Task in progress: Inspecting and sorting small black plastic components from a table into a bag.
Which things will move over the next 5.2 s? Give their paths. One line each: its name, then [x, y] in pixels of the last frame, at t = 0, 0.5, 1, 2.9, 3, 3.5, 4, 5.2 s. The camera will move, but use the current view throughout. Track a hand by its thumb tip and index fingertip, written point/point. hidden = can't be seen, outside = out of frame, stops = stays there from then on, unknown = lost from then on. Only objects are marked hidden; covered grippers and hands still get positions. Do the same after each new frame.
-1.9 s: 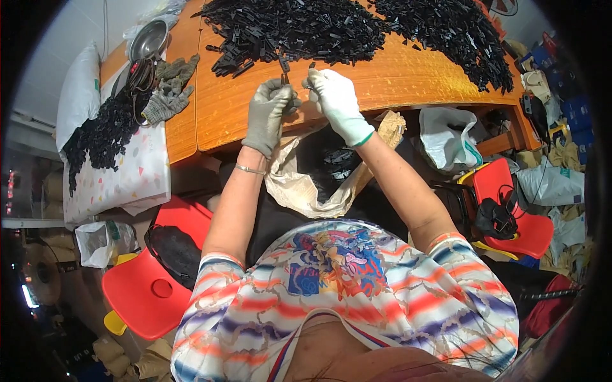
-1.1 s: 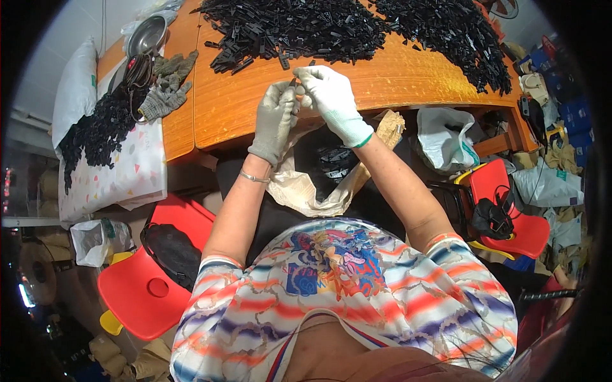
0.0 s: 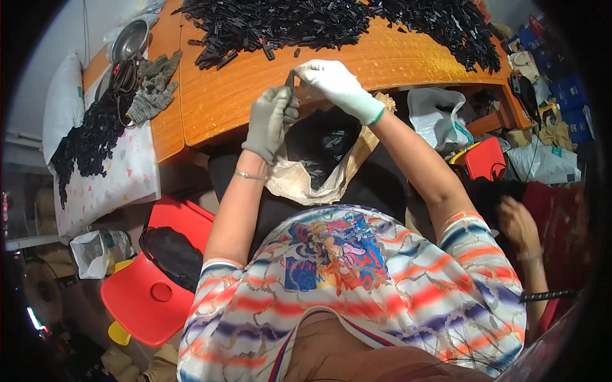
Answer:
long black plastic piece: [290, 80] [299, 121] hidden hidden hidden hidden hidden hidden
long black plastic piece: [227, 60] [227, 60] [227, 60] [238, 61] [246, 65] [269, 77] [269, 89] hidden
left hand: [286, 87]/[291, 90] [291, 119]/[300, 124] [301, 149]/[301, 136] [230, 66]/[225, 64] [236, 69]/[230, 68] [264, 81]/[262, 71] [271, 91]/[276, 85] [270, 98]/[277, 101]
right hand: [302, 72]/[297, 74] [293, 109]/[301, 115] [285, 45]/[292, 44] [280, 79]/[280, 82] [278, 72]/[277, 70] [274, 77]/[273, 72] [284, 76]/[279, 67] [282, 104]/[282, 98]

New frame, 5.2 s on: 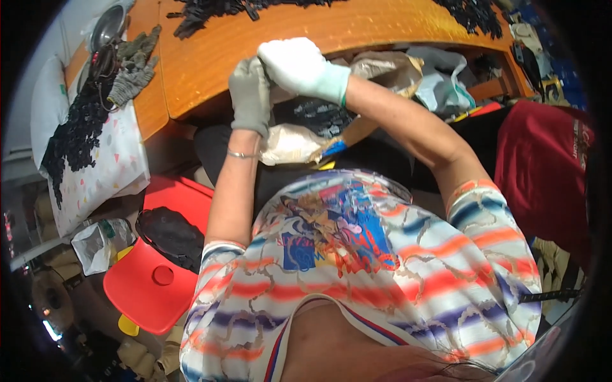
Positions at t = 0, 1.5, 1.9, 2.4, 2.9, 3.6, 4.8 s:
long black plastic piece: hidden hidden hidden [237, 27] [239, 34] [244, 34] [267, 38]
left hand: [258, 59]/[265, 62] [260, 19]/[257, 12] [255, 24]/[247, 22] [231, 28]/[239, 22] [232, 34]/[247, 27] [244, 36]/[253, 33] [261, 44]/[270, 48]
right hand: [270, 64]/[271, 59] [263, 5]/[268, 4] [277, 18]/[279, 16] [287, 22]/[287, 21] [252, 26]/[257, 23] [248, 28]/[249, 22] [284, 35]/[279, 31]

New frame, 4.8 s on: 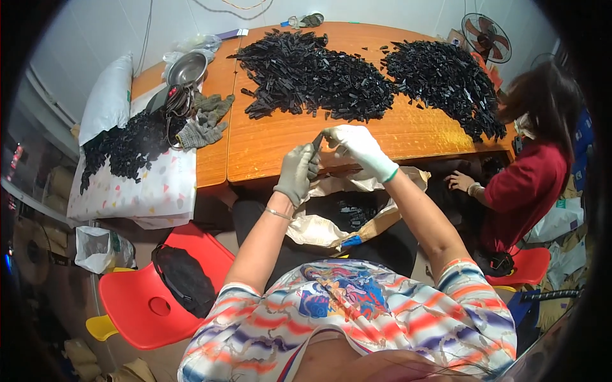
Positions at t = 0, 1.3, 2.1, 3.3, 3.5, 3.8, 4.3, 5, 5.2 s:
left hand: [311, 145]/[317, 150] [286, 106]/[280, 89] [304, 87]/[302, 76] [330, 70]/[327, 60] [330, 58]/[328, 51] [308, 53]/[310, 49] [294, 71]/[294, 65] [303, 76]/[305, 71] [295, 77]/[293, 76]
right hand: [331, 142]/[327, 138] [334, 116]/[335, 115] [337, 133]/[339, 135] [334, 137]/[335, 135] stops

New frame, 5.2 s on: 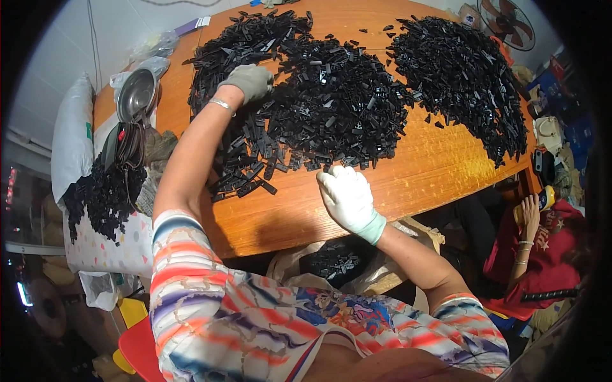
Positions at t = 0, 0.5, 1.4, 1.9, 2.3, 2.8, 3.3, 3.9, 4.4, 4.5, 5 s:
pile of long black plastic pieces: [229, 88] [216, 85] [231, 133] stops
long black plastic piece: hidden hidden hidden hidden hidden [279, 175] [265, 179] [275, 196] [286, 203] [288, 207] [309, 203]
left hand: [268, 83]/[267, 80] [281, 43]/[295, 34] [248, 151]/[255, 140] [272, 192]/[273, 183] [275, 180]/[263, 177] [279, 181]/[267, 178] [263, 185]/[272, 178] [276, 205]/[282, 193] [284, 210]/[291, 203] [285, 210]/[293, 206] [306, 208]/[314, 210]
right hand: [325, 185]/[324, 178] [326, 191]/[321, 182] [319, 161]/[317, 157] [310, 168]/[309, 162] [315, 157]/[314, 153] [309, 149]/[316, 141] [291, 183]/[286, 171] [286, 192]/[281, 178] [289, 204]/[290, 192] [292, 207]/[294, 198] [315, 203]/[317, 192]

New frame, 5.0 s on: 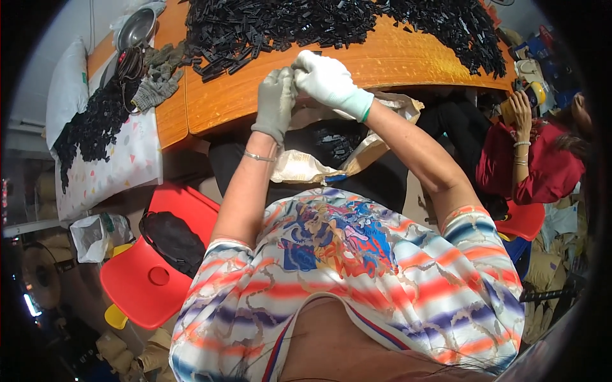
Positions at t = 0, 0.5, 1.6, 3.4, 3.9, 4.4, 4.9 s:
long black plastic piece: [292, 71] [298, 91] hidden hidden hidden hidden hidden
long black plastic piece: hidden hidden [250, 70] [289, 78] [291, 88] hidden hidden
left hand: [289, 70]/[297, 77] [295, 92]/[300, 99] [247, 69]/[239, 66] [286, 83]/[292, 89] [284, 98]/[294, 101] [300, 131]/[299, 115] [265, 45]/[255, 46]
right hand: [298, 70]/[299, 65] [301, 86]/[300, 90] [302, 71]/[307, 72] [290, 82]/[295, 79] [296, 86]/[292, 95] [295, 73]/[302, 79] [280, 46]/[290, 45]

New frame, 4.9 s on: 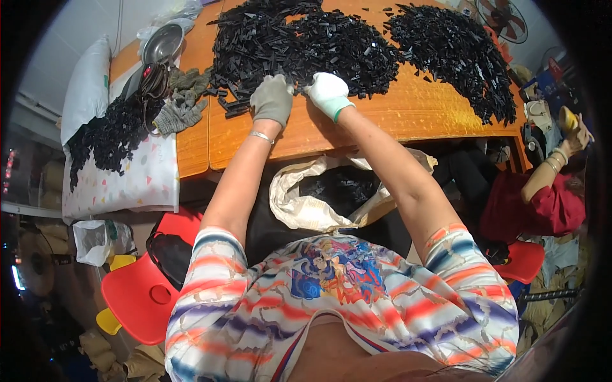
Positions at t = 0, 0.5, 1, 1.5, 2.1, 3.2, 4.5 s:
long black plastic piece: hidden [285, 93] [284, 104] [288, 107] [292, 122] hidden hidden
left hand: [290, 85]/[280, 85] [288, 92]/[280, 87] [283, 109]/[292, 105] [288, 112]/[291, 106] [290, 118]/[298, 129] [320, 176]/[324, 170] [290, 102]/[288, 95]
right hand: [304, 87]/[313, 87] [303, 97]/[308, 94] [303, 91]/[302, 91] [296, 103]/[295, 98] [298, 124]/[300, 121] [318, 134]/[327, 138] [296, 104]/[299, 97]

